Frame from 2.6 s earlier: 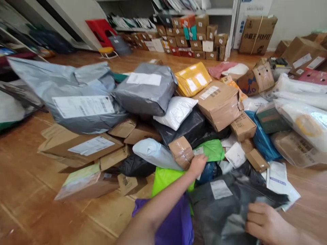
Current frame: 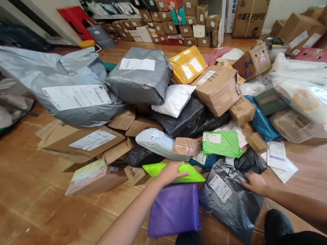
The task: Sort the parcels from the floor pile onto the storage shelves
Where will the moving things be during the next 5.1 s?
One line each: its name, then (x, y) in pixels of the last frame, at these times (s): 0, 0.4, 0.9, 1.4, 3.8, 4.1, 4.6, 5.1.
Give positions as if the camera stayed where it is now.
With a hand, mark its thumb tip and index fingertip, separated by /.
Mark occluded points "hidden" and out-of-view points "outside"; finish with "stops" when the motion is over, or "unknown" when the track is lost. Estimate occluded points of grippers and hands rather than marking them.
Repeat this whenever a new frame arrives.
dark gray mailer bag: (231, 199) (231, 199) (231, 199) (231, 199) (231, 199) (235, 201) (243, 207) (243, 207)
purple mailer bag: (175, 209) (175, 209) (175, 209) (175, 209) (199, 175) (209, 182) stops
lime green mailer bag: (174, 172) (180, 164) stops
small black plastic parcel: (250, 163) (250, 163) (250, 163) (250, 163) (247, 164) (246, 174) (261, 162) (272, 154)
left hand: (188, 172)/(185, 166) (176, 142)/(175, 141) (175, 126)/(168, 126) (175, 115)/(173, 117) (198, 190)/(207, 189) (220, 183)/(227, 172) (224, 170)/(219, 164) (227, 172)/(226, 159)
right hand: (241, 182)/(245, 182) (241, 176)/(242, 176) (241, 177)/(241, 177) (241, 180)/(244, 181) (248, 170)/(254, 166) (251, 182)/(252, 171) unknown

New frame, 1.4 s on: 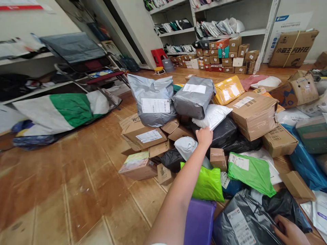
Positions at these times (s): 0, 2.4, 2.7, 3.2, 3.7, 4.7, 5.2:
dark gray mailer bag: (245, 223) (245, 223) outside outside stops
purple mailer bag: (198, 221) (236, 198) (249, 211) stops
small black plastic parcel: (286, 206) (285, 207) (290, 219) (311, 212) (326, 207) (323, 232) outside
small pale blue parcel: hidden (256, 194) (256, 194) (256, 194) (262, 201) (270, 199) outside
white envelope with purple stripe: (321, 212) (321, 212) (321, 212) (321, 212) (321, 212) (321, 212) outside
left hand: (210, 129)/(207, 130) (217, 214)/(226, 217) (242, 218)/(252, 207) (247, 202)/(241, 192) (251, 206)/(251, 189) (262, 204)/(260, 192) outside/(275, 232)
right hand: (269, 226)/(273, 229) (280, 216)/(289, 213) (286, 236)/(288, 220) unknown

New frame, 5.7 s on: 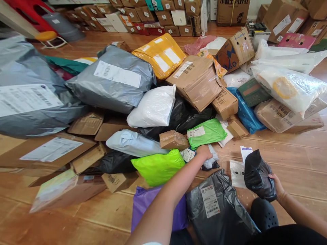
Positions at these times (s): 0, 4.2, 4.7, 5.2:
green mailer with white label: (206, 133) (206, 133) (215, 147) (227, 157)
small black plastic parcel: (259, 176) (194, 165) (201, 168) (198, 169)
white envelope with purple stripe: (246, 153) (166, 147) (177, 150) (174, 149)
left hand: (211, 155)/(210, 151) (183, 161)/(186, 157) (191, 169)/(185, 161) (186, 168)/(187, 159)
right hand: (265, 174)/(259, 172) (202, 155)/(203, 149) (216, 144)/(213, 133) (220, 136)/(224, 135)

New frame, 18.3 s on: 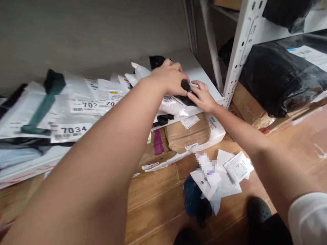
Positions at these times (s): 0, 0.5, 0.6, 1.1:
small flat white packet: (238, 167) (244, 173) (245, 173) (229, 164)
left hand: (187, 93)/(188, 83) (199, 89)/(185, 82) (201, 89)/(184, 83) (195, 88)/(187, 81)
right hand: (187, 95)/(187, 90) (250, 183)/(238, 166) (247, 179)/(236, 168) (236, 177)/(227, 161)

